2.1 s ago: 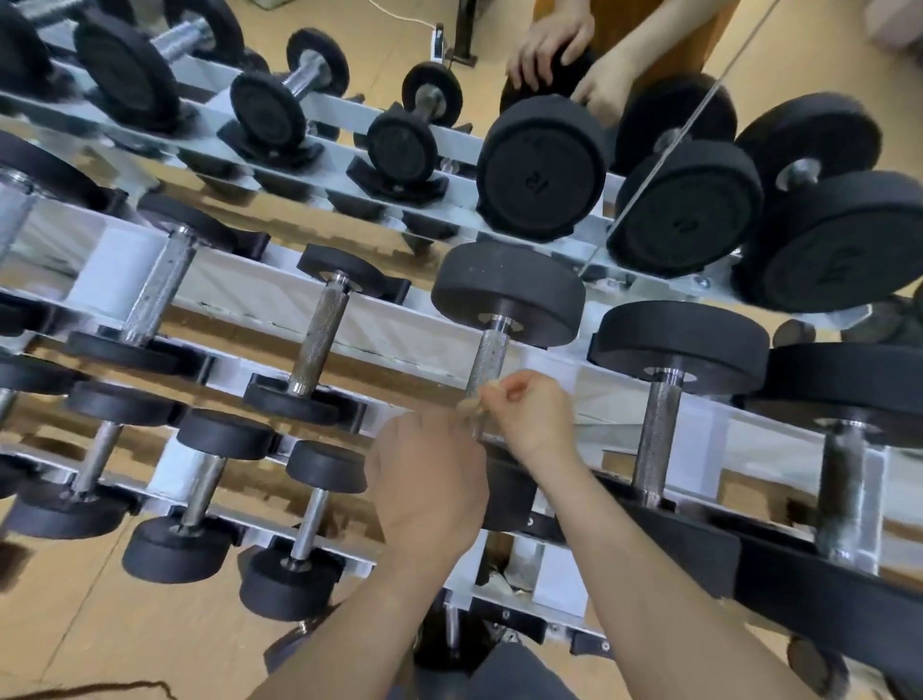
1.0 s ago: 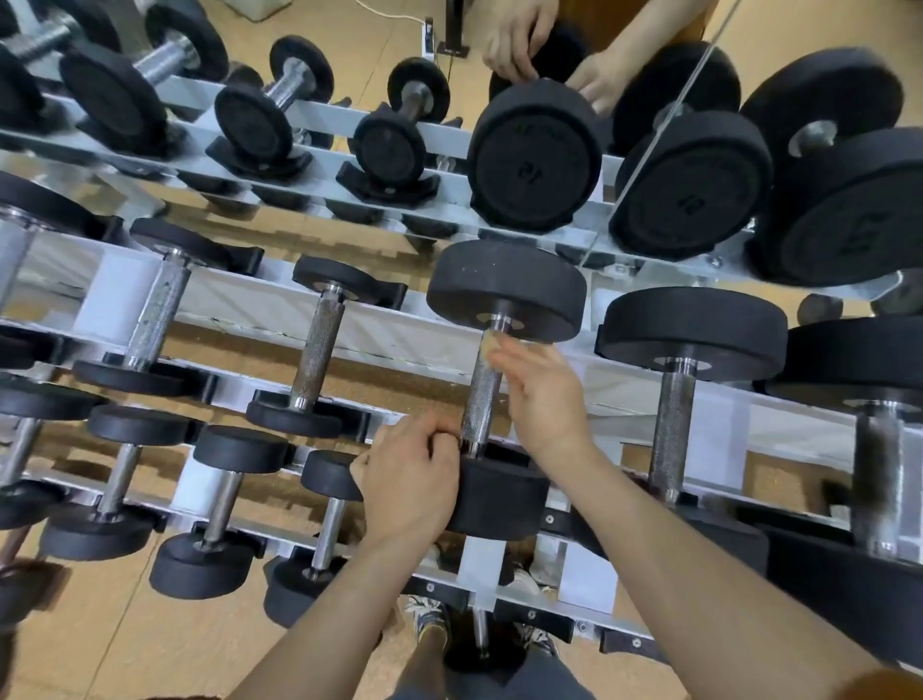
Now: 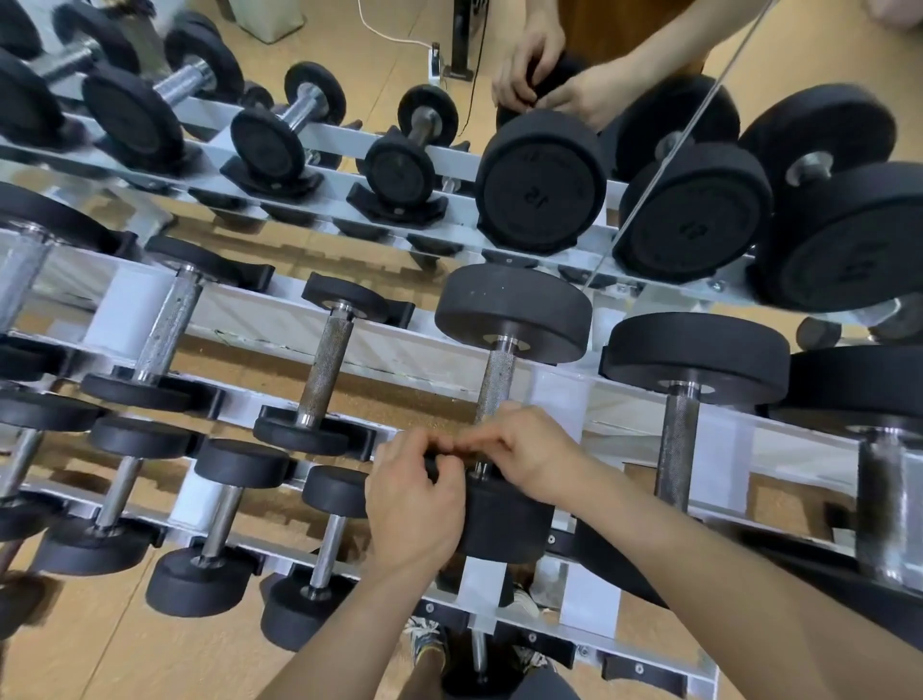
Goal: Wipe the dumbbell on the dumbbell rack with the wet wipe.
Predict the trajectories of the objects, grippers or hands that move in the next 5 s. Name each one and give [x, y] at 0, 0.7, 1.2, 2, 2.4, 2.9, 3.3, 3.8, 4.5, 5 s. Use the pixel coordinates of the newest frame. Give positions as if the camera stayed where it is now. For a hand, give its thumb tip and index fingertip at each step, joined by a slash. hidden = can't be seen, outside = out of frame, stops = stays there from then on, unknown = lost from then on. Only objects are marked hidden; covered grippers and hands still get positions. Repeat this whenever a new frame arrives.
crumpled yellowish wet wipe: [479, 406] [506, 372] [507, 407] [505, 438] [496, 416] [508, 354] [501, 381] [496, 440] [468, 465] [482, 469]
left hand: [445, 451]/[456, 450] [442, 454]/[456, 448] [454, 443]/[459, 423] [471, 442]/[477, 443] [474, 419]/[475, 418] [498, 365]/[496, 356] [488, 370]/[476, 398] [493, 436]/[480, 434] [444, 452]/[441, 455] [471, 461]/[467, 457]
right hand: [470, 432]/[444, 432] [510, 379]/[500, 374] [515, 405]/[510, 428] [510, 430]/[506, 437] [503, 411]/[503, 412] [521, 366]/[519, 358] [509, 394]/[517, 421] [499, 457]/[493, 453] [498, 465]/[467, 471] [503, 470]/[502, 497]

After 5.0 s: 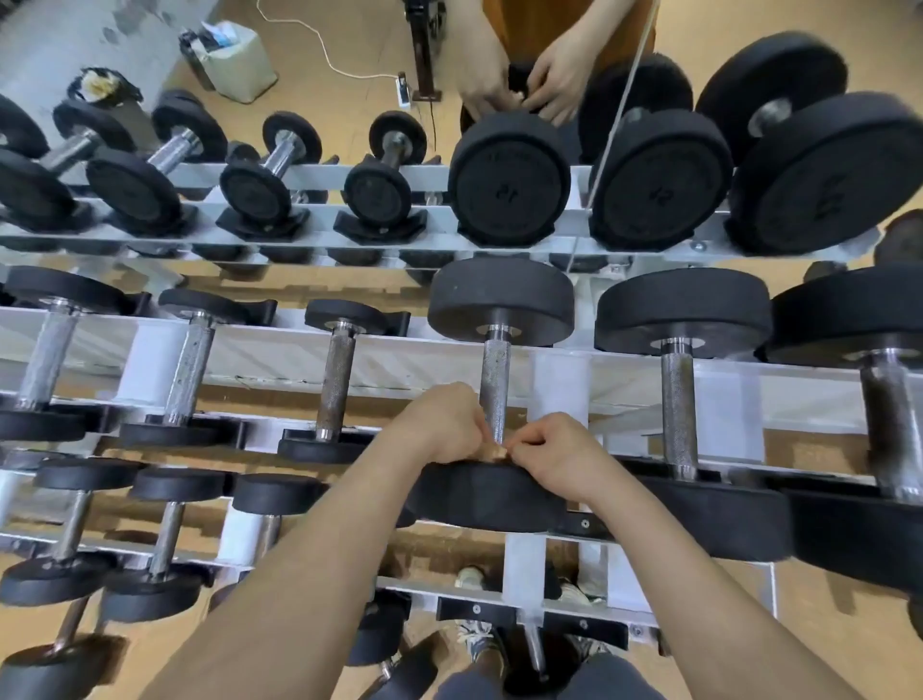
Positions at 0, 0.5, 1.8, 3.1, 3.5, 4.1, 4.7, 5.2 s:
crumpled yellowish wet wipe: [493, 452] [502, 340] [494, 378] hidden [573, 407] [797, 407] [806, 405] [781, 443]
left hand: [482, 445]/[478, 444] [488, 341]/[495, 342] [446, 443]/[468, 440] [443, 441]/[436, 411] [440, 446]/[432, 415] [753, 374]/[777, 383] [785, 491]/[765, 431] [779, 415]/[757, 426]
right hand: [513, 449]/[515, 475] [506, 348]/[512, 350] [512, 376]/[498, 374] [484, 440]/[470, 453] [576, 409]/[570, 407] [831, 432]/[826, 431] [842, 406]/[848, 387] [793, 401]/[787, 401]

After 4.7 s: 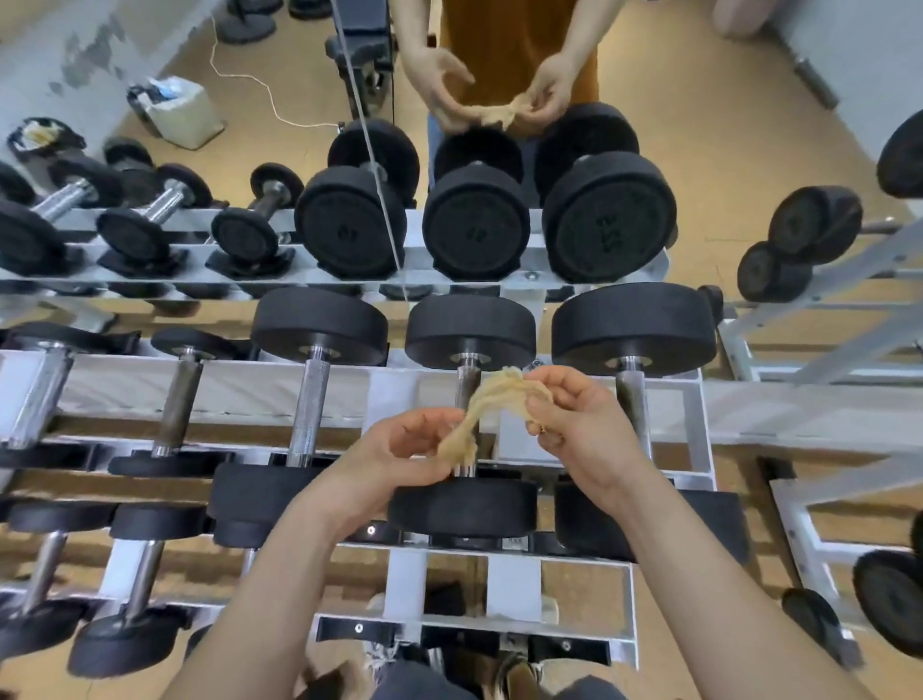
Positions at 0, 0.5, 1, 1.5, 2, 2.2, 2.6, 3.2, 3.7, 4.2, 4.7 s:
crumpled yellowish wet wipe: [492, 400] [485, 433] [471, 393] [463, 366] [471, 361] [471, 360] [466, 399] [469, 420] [453, 406] [448, 455] hidden
left hand: [456, 467]/[470, 423] [476, 409]/[460, 419] [457, 373]/[440, 372] [446, 396]/[451, 384] [470, 371]/[472, 361] [465, 401]/[473, 371] [464, 399]/[460, 406] [463, 431]/[476, 432] [429, 449]/[452, 437] [420, 456]/[440, 442] [416, 455]/[438, 444]
right hand: [526, 400]/[523, 384] [505, 399]/[497, 399] [496, 377]/[532, 372] [458, 394]/[450, 382] [477, 369]/[465, 363] [477, 385]/[473, 355] [480, 410]/[477, 437] [473, 429]/[453, 423] [471, 427]/[452, 432] [479, 461]/[451, 472] [445, 470]/[421, 466]

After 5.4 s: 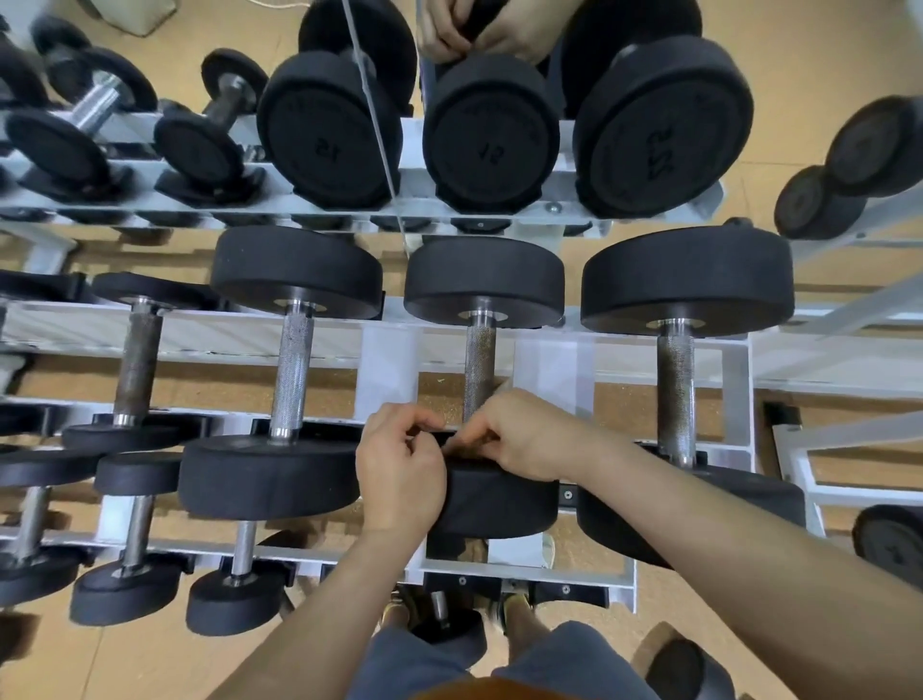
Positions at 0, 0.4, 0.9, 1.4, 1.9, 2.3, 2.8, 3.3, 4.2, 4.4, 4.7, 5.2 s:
crumpled yellowish wet wipe: hidden [460, 427] [464, 379] [468, 334] [493, 320] [478, 350] [458, 391] [469, 340] [470, 386] [488, 331] [493, 346] [494, 432]
left hand: [416, 440]/[444, 426] [420, 441]/[448, 430] [433, 435]/[460, 421] [434, 436]/[463, 416] [434, 436]/[463, 417] [441, 429]/[466, 416] [442, 435]/[423, 425] [442, 442]/[427, 430] [532, 520]/[525, 466] [522, 515]/[520, 462] [519, 518]/[516, 458] [483, 472]/[506, 453]
right hand: [460, 448]/[431, 447] [476, 441]/[440, 450] [485, 397]/[456, 405] [501, 357]/[456, 324] [487, 313]/[478, 326] [501, 401]/[504, 430] [491, 394]/[463, 401] [494, 386]/[472, 388] [492, 390]/[469, 393] [495, 359]/[484, 342] [500, 327]/[489, 318] [489, 432]/[499, 443]

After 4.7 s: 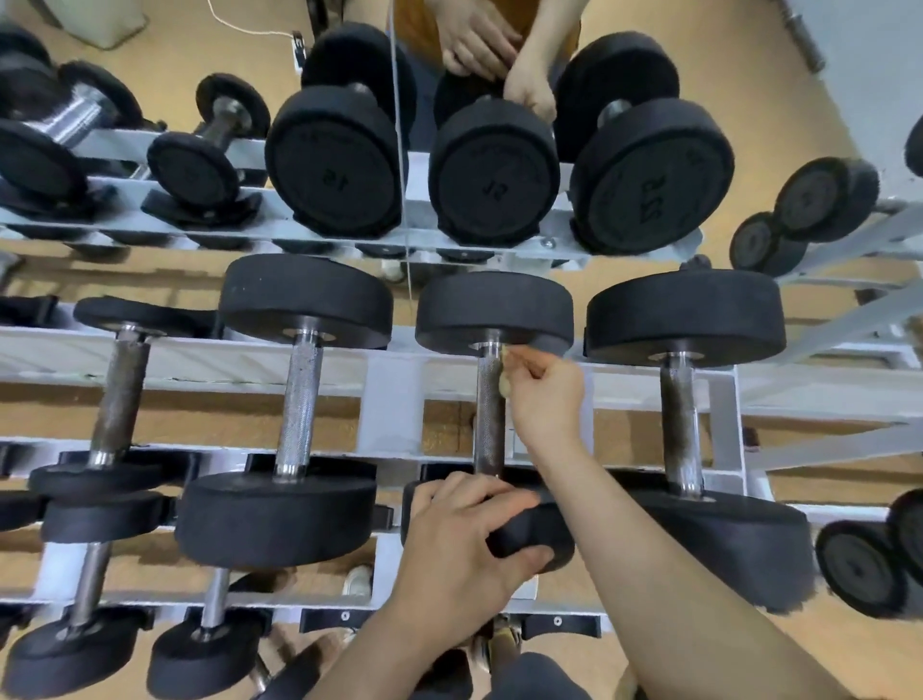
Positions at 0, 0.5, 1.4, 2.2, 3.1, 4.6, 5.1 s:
crumpled yellowish wet wipe: [506, 378] [508, 464] [491, 439] [515, 353] [503, 367] [493, 473] [495, 446]
left hand: [552, 554]/[544, 492] [515, 508]/[536, 487] [500, 452]/[493, 452] [504, 385]/[514, 362] [497, 364]/[502, 368] [477, 469]/[483, 467] [488, 444]/[485, 441]
right hand: [514, 359]/[501, 350] [504, 464]/[513, 475] [514, 439]/[514, 442] [518, 372]/[497, 369] [515, 373]/[509, 367] [487, 477]/[508, 484] [496, 450]/[506, 449]

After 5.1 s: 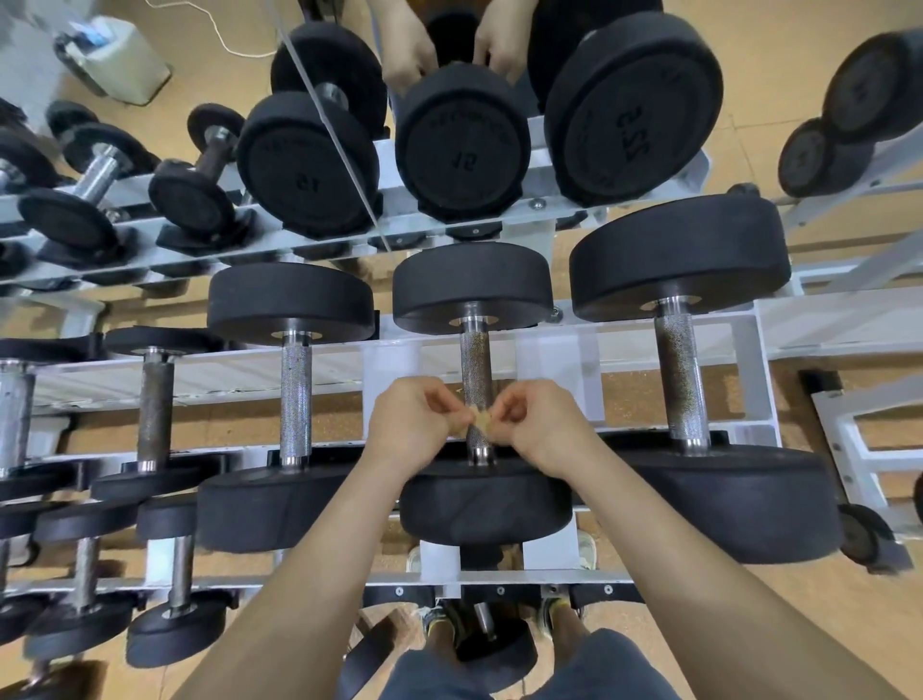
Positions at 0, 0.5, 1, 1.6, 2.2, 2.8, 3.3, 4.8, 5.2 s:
crumpled yellowish wet wipe: [480, 420] [477, 330] [473, 338] [481, 324] [485, 393] [441, 413] [459, 431] hidden [470, 380]
left hand: [474, 419]/[467, 416] [463, 329]/[466, 324] [454, 339]/[464, 339] [462, 332]/[479, 320] [467, 384]/[468, 390] [427, 455]/[439, 394] [426, 444]/[447, 430] [429, 456]/[441, 441] [456, 453]/[475, 450]
right hand: [483, 424]/[491, 422] [489, 329]/[483, 323] [478, 331]/[476, 322] [496, 373]/[474, 327] [495, 413]/[484, 397] [455, 427]/[440, 427] [496, 440]/[464, 455] [506, 448]/[498, 449] [487, 374]/[477, 379]

